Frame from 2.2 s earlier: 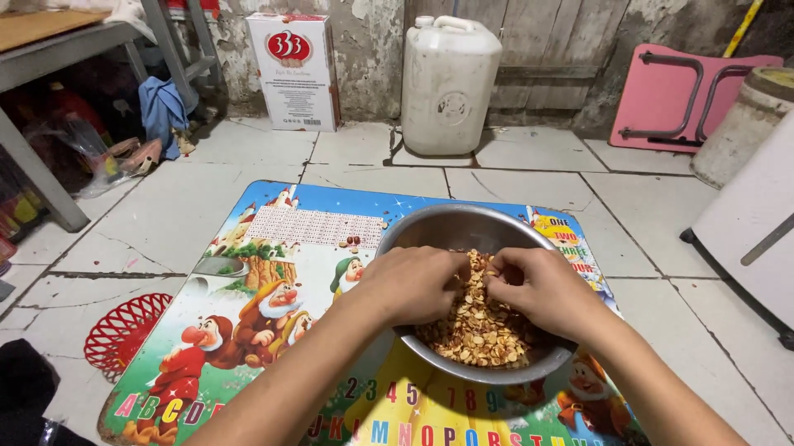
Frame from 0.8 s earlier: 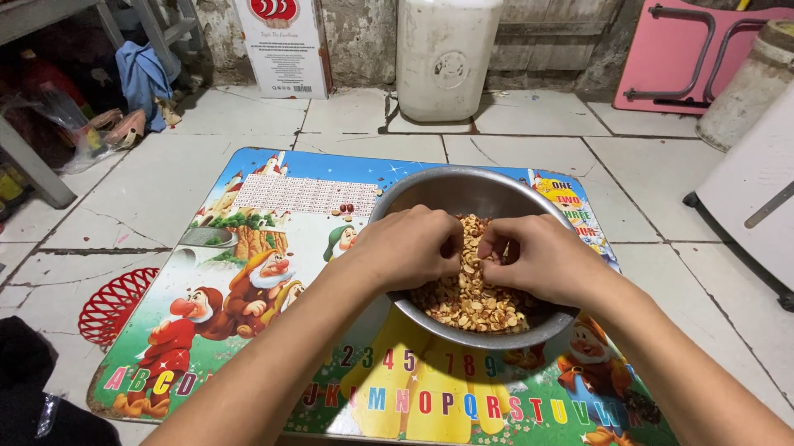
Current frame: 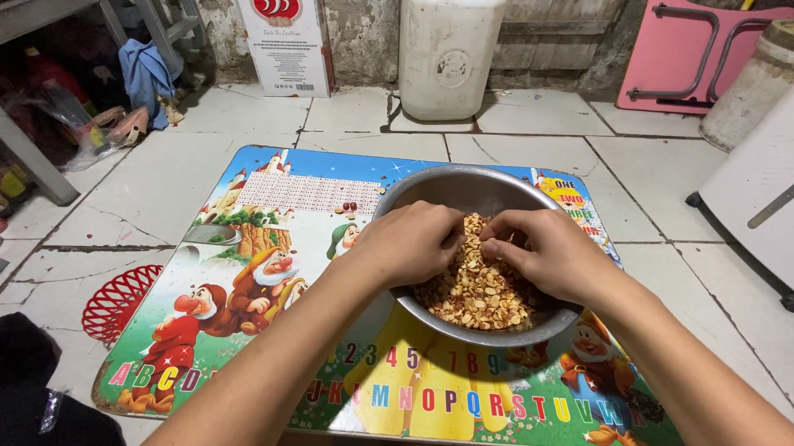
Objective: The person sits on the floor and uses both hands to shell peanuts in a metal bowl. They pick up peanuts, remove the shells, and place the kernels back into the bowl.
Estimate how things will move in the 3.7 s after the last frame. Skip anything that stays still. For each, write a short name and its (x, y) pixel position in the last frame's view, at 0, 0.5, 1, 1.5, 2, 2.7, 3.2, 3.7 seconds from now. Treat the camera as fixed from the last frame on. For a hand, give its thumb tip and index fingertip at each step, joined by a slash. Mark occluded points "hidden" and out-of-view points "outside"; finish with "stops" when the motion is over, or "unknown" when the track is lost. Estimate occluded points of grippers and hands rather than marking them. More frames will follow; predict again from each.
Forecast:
left hand: (452, 236)/(446, 251) (452, 239)/(452, 247) (463, 252)/(474, 237) (469, 256)/(471, 253) (467, 259)/(470, 257) (474, 258)/(472, 255) (482, 264)/(461, 260) (478, 250)/(465, 252)
right hand: (489, 242)/(484, 237) (490, 239)/(489, 239) (485, 247)/(484, 248) (481, 251)/(475, 253) (481, 255)/(476, 258) (478, 250)/(473, 256) (478, 249)/(477, 262) (482, 242)/(478, 249)

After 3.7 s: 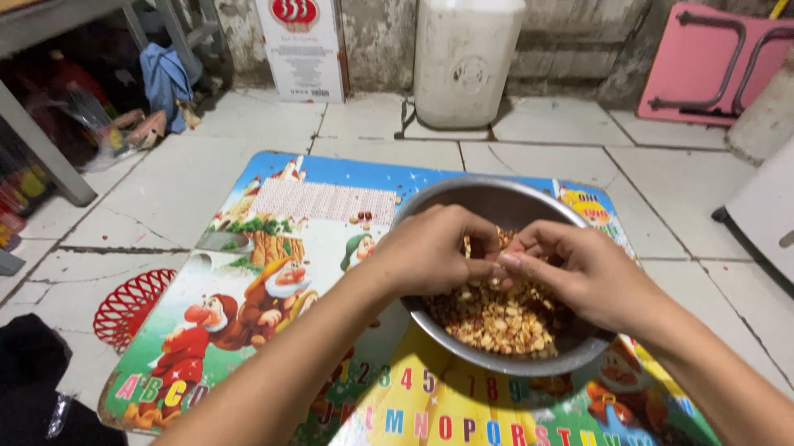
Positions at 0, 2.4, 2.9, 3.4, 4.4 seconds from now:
roasted peanuts: (491, 306) (500, 292) (499, 294) (504, 293) (489, 304)
left hand: (502, 269)/(488, 270) (474, 257)/(480, 252) (473, 250)/(476, 254) (460, 267)/(460, 257) (464, 259)/(459, 257)

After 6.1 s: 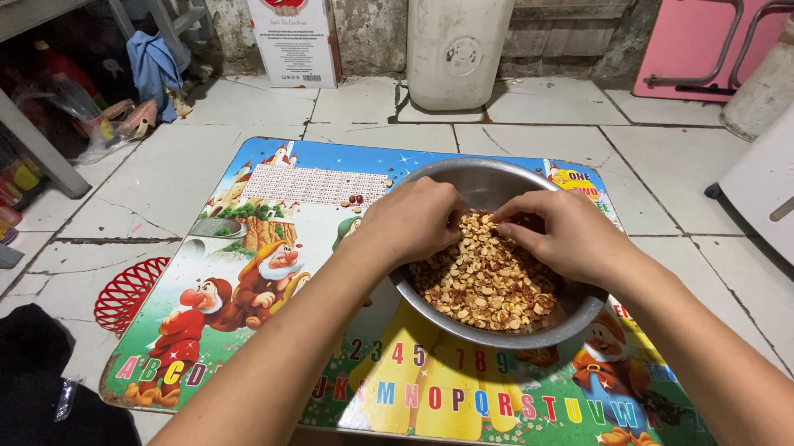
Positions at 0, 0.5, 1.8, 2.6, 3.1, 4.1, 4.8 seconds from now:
right hand: (504, 229)/(495, 217) (504, 226)/(494, 217) (501, 221)/(495, 220) (500, 224)/(493, 225) (498, 244)/(493, 237) (503, 224)/(497, 224) (501, 249)/(497, 242)

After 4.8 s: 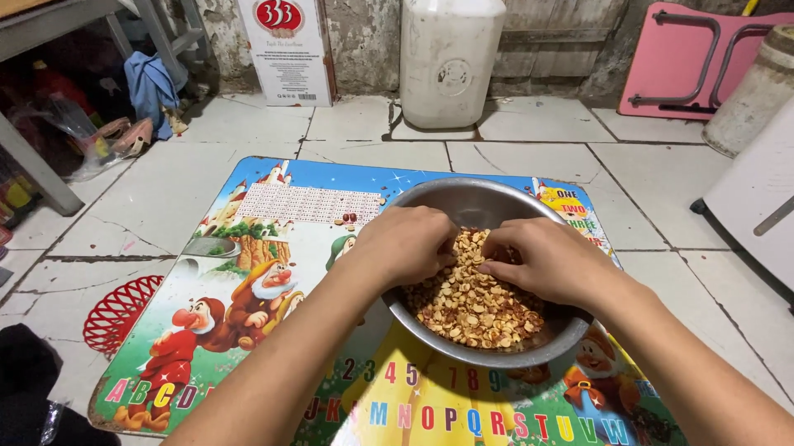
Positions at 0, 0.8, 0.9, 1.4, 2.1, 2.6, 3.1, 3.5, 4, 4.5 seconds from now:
right hand: (489, 269)/(485, 261) (487, 256)/(483, 257) (488, 255)/(484, 256) (477, 275)/(480, 262) (491, 273)/(487, 267) (483, 276)/(489, 273) (484, 275)/(497, 275) stops

